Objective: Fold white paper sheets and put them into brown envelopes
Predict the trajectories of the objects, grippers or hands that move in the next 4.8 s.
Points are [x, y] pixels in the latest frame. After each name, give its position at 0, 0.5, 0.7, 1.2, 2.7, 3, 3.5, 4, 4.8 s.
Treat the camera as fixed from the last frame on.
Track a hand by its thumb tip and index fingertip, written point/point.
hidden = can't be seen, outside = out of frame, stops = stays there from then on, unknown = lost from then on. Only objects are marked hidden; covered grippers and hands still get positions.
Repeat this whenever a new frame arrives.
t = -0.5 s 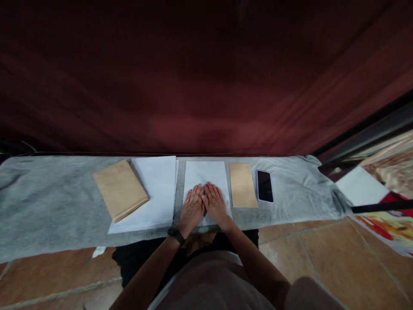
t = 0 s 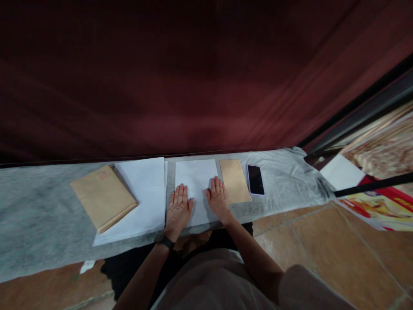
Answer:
left hand: [191, 201]/[186, 187] [191, 201]/[186, 187] [192, 201]/[186, 188] [194, 201]/[192, 188] [199, 201]/[197, 188] [196, 210]/[196, 196] [192, 221]/[186, 205] [190, 225]/[187, 209] [201, 220]/[203, 207]
right hand: [207, 191]/[212, 179] [207, 191]/[214, 180] [208, 191]/[214, 180] [203, 192]/[205, 180] [202, 169]/[208, 161] [190, 200]/[191, 188] [210, 221]/[212, 204] [215, 221]/[216, 204] [201, 177]/[200, 168]

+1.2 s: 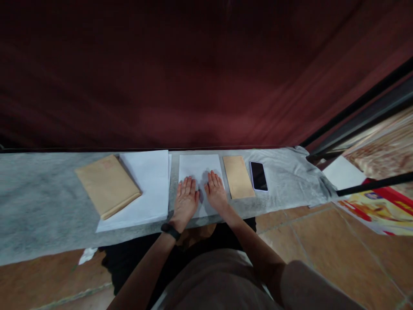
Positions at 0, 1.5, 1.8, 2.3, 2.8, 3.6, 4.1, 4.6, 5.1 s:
left hand: [197, 193]/[195, 181] [202, 193]/[200, 181] [199, 203]/[199, 189] [195, 212]/[189, 196] [193, 216]/[190, 200] [204, 212]/[206, 199] stops
right hand: [206, 185]/[208, 174] [206, 163]/[211, 155] [194, 192]/[194, 181] [213, 213]/[215, 196] [217, 213]/[219, 197] [204, 171]/[204, 162] [186, 193]/[179, 186] [189, 167]/[186, 159] [200, 188]/[201, 176]

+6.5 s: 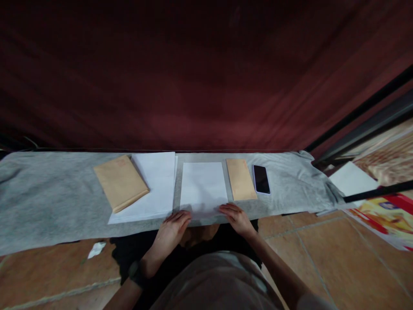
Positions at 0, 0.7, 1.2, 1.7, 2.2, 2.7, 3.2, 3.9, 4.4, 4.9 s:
left hand: [187, 221]/[191, 218] [184, 211]/[183, 211] [184, 195]/[181, 202] [184, 186]/[183, 192] [184, 179]/[183, 183] [185, 179]/[182, 181] [206, 190]/[205, 181] [206, 191]/[205, 182] stops
right hand: [225, 215]/[217, 211] [225, 209]/[220, 207] [225, 195]/[225, 187] [223, 188]/[226, 178] [221, 180]/[222, 174] [206, 188]/[207, 178] stops

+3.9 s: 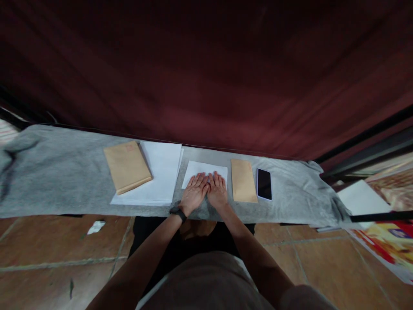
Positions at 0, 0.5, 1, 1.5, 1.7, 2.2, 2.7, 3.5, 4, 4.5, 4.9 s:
left hand: [207, 187]/[208, 178] [205, 187]/[208, 179] [205, 188]/[208, 179] [205, 188]/[206, 177] [202, 185]/[200, 173] [194, 175]/[191, 166] [192, 181]/[195, 171] [208, 189]/[211, 179] [204, 181]/[207, 172] [200, 173]/[196, 164] [198, 174]/[194, 164]
right hand: [209, 186]/[210, 175] [208, 185]/[210, 174] [209, 185]/[211, 175] [211, 185]/[212, 175] [214, 184]/[217, 174] [214, 184]/[217, 174] [215, 184]/[217, 174] [215, 183]/[217, 174] [208, 180]/[208, 172] [214, 175]/[221, 168] [205, 183]/[210, 173]

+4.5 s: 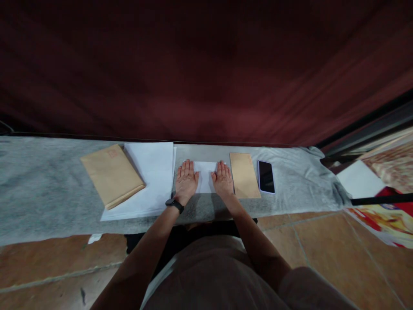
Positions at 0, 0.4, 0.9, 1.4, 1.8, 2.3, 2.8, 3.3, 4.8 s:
left hand: [197, 173]/[192, 163] [195, 174]/[189, 163] [195, 175]/[190, 164] [207, 193]/[207, 179] [207, 192]/[207, 178] [206, 193]/[206, 179] [203, 177]/[200, 165] [193, 181]/[187, 169] [193, 192]/[191, 181]
right hand: [213, 174]/[220, 164] [203, 184]/[208, 172] [212, 186]/[219, 174] [210, 184]/[212, 173] [207, 173]/[210, 163] [211, 183]/[214, 172] [210, 190]/[213, 177] [210, 190]/[213, 177] [211, 175]/[217, 165]

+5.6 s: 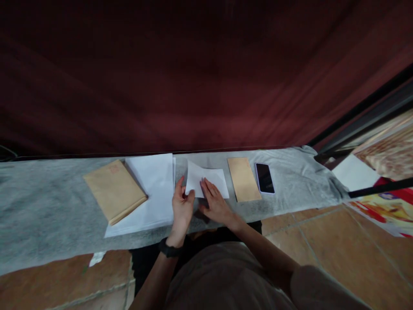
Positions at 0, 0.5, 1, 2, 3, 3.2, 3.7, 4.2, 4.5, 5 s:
white paper sheet: [206, 182] [213, 178] [209, 187] stops
left hand: [193, 190]/[185, 178] [201, 192]/[195, 182] [192, 195]/[186, 180] [210, 194]/[207, 182] [208, 200]/[208, 186] [207, 196]/[207, 183] [201, 186]/[196, 175] [210, 203]/[208, 188] [209, 207]/[208, 191] [207, 207]/[202, 192]
right hand: [202, 200]/[203, 181] [226, 179]/[218, 174] [213, 200]/[206, 201] [212, 195]/[210, 183] [206, 187]/[205, 179] [209, 186]/[208, 176] [213, 186]/[218, 175] [214, 187]/[220, 175] [210, 193]/[211, 181] [216, 205]/[219, 190]

